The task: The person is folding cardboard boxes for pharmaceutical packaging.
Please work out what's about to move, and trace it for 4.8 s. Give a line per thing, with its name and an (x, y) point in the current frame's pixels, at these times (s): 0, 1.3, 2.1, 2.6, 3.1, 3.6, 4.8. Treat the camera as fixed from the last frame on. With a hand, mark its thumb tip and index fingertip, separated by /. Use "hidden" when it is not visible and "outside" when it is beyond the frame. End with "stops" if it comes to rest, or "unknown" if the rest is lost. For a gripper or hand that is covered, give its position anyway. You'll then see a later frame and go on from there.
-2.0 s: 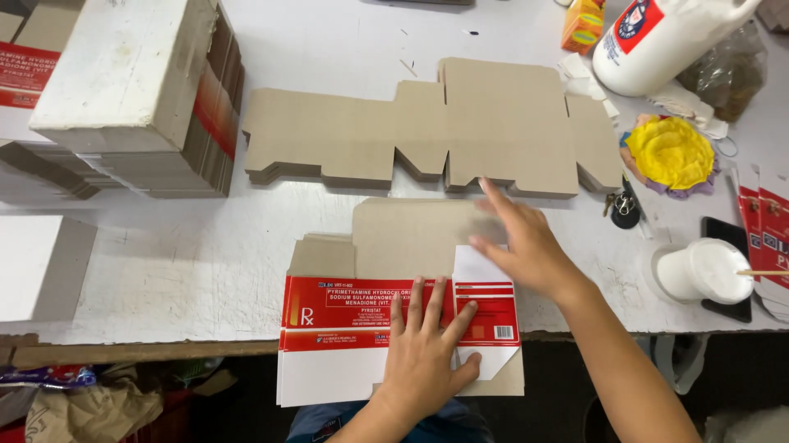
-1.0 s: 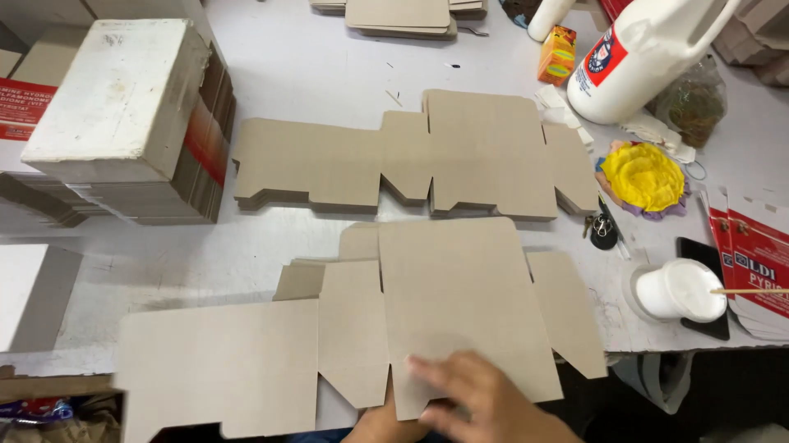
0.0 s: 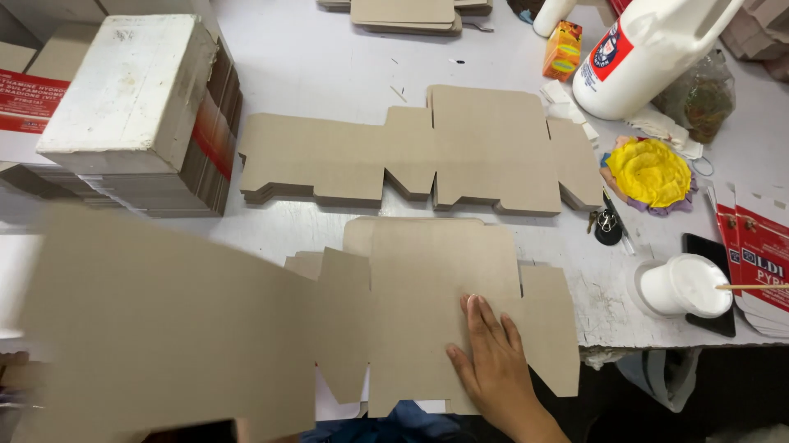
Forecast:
red-printed cardboard carton: (376, 320) (401, 315) (401, 311) (400, 316) (401, 323) (397, 320) (398, 318)
left hand: (351, 421)/(348, 362) (349, 430)/(317, 314) (349, 428)/(332, 324) (349, 428)/(333, 323) (347, 429)/(333, 331) (348, 426)/(330, 334) (347, 431)/(333, 328)
right hand: (452, 346)/(473, 294) (544, 331)/(595, 278) (666, 298)/(700, 287) (668, 299)/(698, 286) (523, 309)/(507, 293) (457, 315)/(443, 301) (584, 333)/(578, 286)

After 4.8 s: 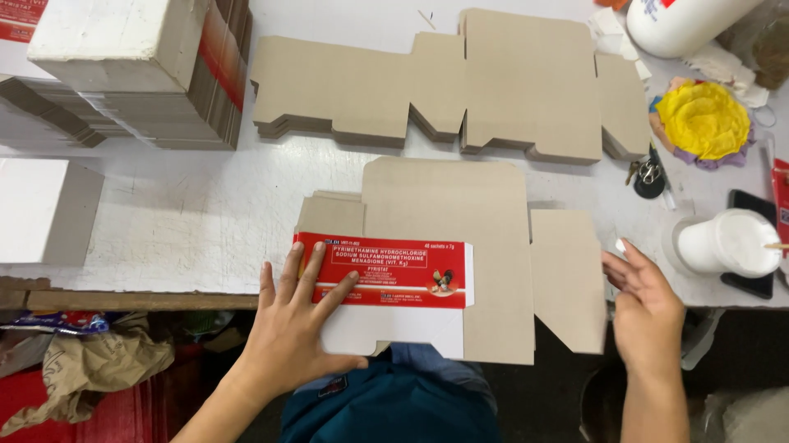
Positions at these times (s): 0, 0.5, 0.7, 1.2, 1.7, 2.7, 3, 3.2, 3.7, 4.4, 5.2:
red-printed cardboard carton: (425, 265) (415, 262) (414, 261) (414, 263) (409, 264) (414, 267) (339, 328) hidden hidden hidden hidden
red-printed cardboard carton: (481, 86) (481, 86) (481, 86) (481, 86) (481, 86) (484, 81) (447, 238) (428, 265) (408, 270) (426, 271) (427, 268)
left hand: (367, 370)/(358, 271) (366, 367)/(357, 272) (367, 366)/(357, 272) (367, 361)/(357, 261) (482, 329)/(480, 275) (483, 329)/(480, 277) (481, 323)/(464, 276) (480, 330)/(487, 301) (455, 322)/(456, 289) (351, 312)/(341, 253) (353, 324)/(333, 261)
right hand: (621, 296)/(622, 246) (487, 292)/(503, 243) (486, 291)/(502, 242) (484, 289)/(501, 239) (486, 288)/(515, 233) (514, 109)/(510, 72) (481, 289)/(476, 274) (498, 294)/(494, 251) (468, 291)/(476, 239) (484, 274)/(517, 215) (460, 298)/(493, 226)

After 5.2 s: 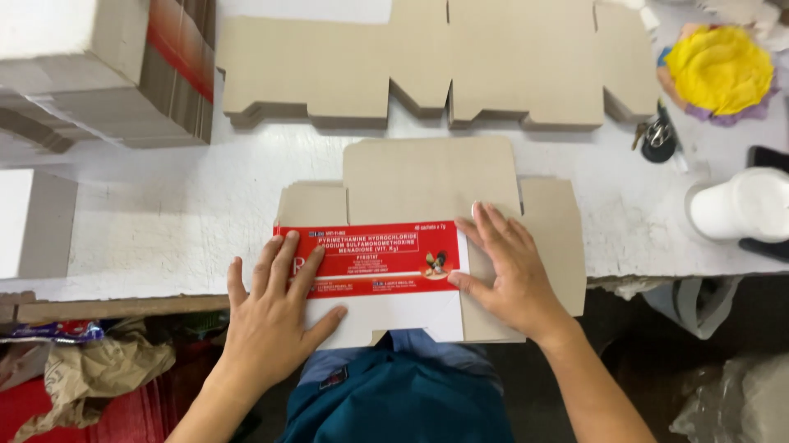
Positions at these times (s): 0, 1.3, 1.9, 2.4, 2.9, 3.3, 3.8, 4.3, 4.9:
red-printed cardboard carton: (413, 246) (407, 243) (409, 240) (410, 242) (411, 242) (411, 243) (410, 240) (401, 243) (396, 244)
left hand: (341, 309)/(315, 246) (355, 349)/(343, 271) (353, 354)/(343, 275) (350, 352)/(343, 276) (348, 350)/(341, 275) (350, 349)/(341, 275) (353, 355)/(341, 275) (351, 353)/(340, 275) (391, 315)/(367, 256)
right hand: (449, 275)/(478, 198) (500, 237)/(498, 190) (492, 244)/(467, 227) (488, 246)/(464, 230) (509, 300)/(479, 284) (489, 248)/(463, 224) (627, 259)/(632, 197) (480, 266)/(496, 213) (480, 262)/(492, 212)

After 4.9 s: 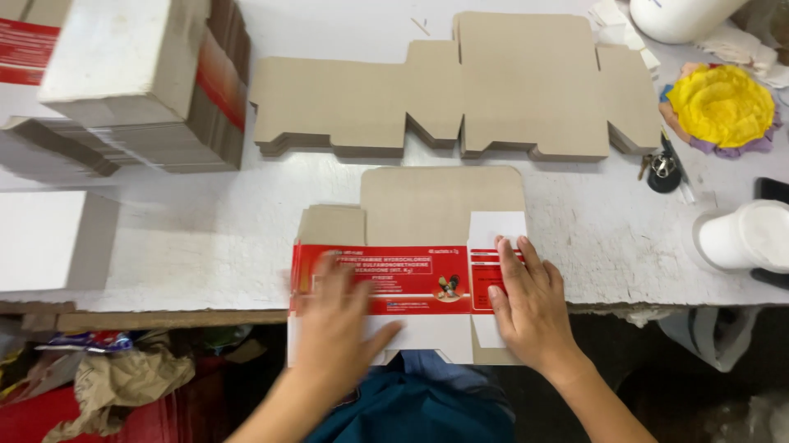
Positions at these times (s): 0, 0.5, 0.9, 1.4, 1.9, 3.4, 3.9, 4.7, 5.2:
red-printed cardboard carton: (413, 271) (413, 276) (415, 277) (410, 275) (409, 278) (475, 283) (456, 229) (416, 259) (388, 253)
stack of folded red-printed cartons: hidden hidden hidden hidden hidden (467, 262) (455, 223) (416, 261) (408, 284)
left hand: (407, 340)/(385, 281) (485, 328)/(481, 272) (484, 330)/(479, 272) (482, 329)/(478, 272) (486, 334)/(479, 277) (325, 355)/(316, 309) (313, 227)/(306, 214) (307, 283)/(287, 262) (271, 272)/(289, 259)
right hand: (495, 289)/(506, 241) (630, 304)/(719, 307) (621, 334)/(676, 312) (614, 345)/(653, 322) (494, 272)/(516, 225) (570, 275)/(599, 213) (544, 242)/(579, 198) (491, 245)/(530, 209) (520, 249)/(556, 213)

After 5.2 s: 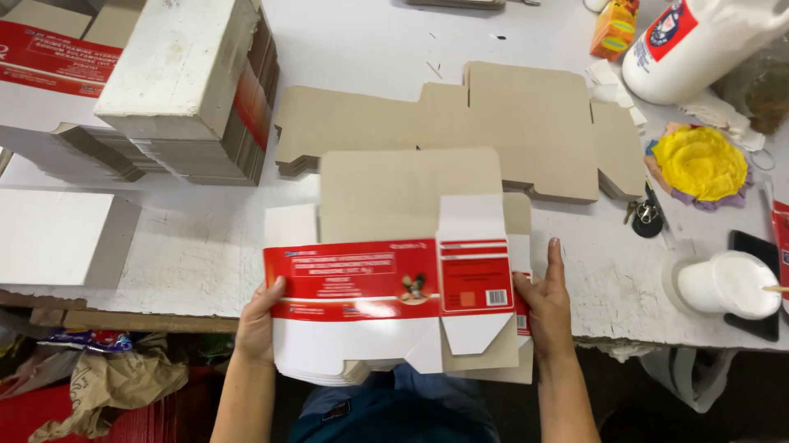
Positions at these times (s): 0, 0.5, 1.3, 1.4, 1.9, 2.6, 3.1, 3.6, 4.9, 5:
white rectangular block: (176, 64) (176, 64) (176, 64) (176, 64) (176, 64) (176, 64) (176, 64) (176, 64) (30, 223) (33, 228)
red-printed cardboard carton: (394, 271) (694, 226) hidden hidden hidden hidden hidden hidden hidden hidden
stack of folded red-printed cartons: (413, 302) (386, 275) (394, 276) (395, 282) (437, 275) (450, 234) (439, 261) (420, 298) (441, 285) (439, 289)
left hand: (285, 280)/(301, 269) (300, 273)/(301, 263) (297, 275)/(305, 264) (295, 283)/(304, 266) (312, 301)/(271, 229) (320, 266)/(316, 225) (332, 296)/(321, 266) (265, 149)/(153, 54) (89, 252)/(13, 202) (112, 242)/(29, 197)
right hand: (521, 275)/(556, 244) (660, 308)/(725, 289) (488, 258)/(525, 226) (497, 261)/(532, 229) (525, 305)/(576, 231) (499, 270)/(513, 240) (504, 307)/(532, 260) (491, 303)/(532, 265) (506, 295)/(539, 261) (505, 295)/(539, 261)

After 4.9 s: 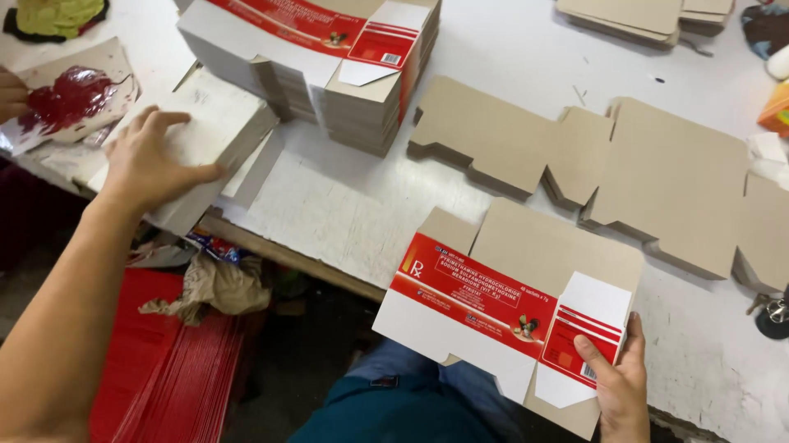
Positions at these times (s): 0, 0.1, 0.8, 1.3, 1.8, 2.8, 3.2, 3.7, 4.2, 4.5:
white rectangular block: (187, 145) (192, 150) (192, 150) (192, 150) (192, 150) (192, 150) (175, 141) (173, 134) outside (369, 3)
stack of folded red-printed cartons: (512, 308) (508, 311) (474, 310) (319, 56) (305, 5) (292, 6) outside stops
left hand: (220, 182)/(180, 125) (243, 178)/(196, 123) (351, 319)/(360, 315) (171, 63)/(179, 63) outside/(184, 7) (172, 4)/(162, 21) (219, 154)/(151, 89) (206, 184)/(134, 85) (373, 46)/outside (378, 60)/outside
right hand: (579, 341)/(624, 317) (579, 340)/(623, 317) (541, 339)/(602, 311) (413, 84)/(489, 46) (387, 8)/(441, 11) (395, 81)/(431, 46) (461, 131)/(490, 94) (594, 256)/(631, 232) (588, 279)/(631, 263) (590, 275)/(633, 258)

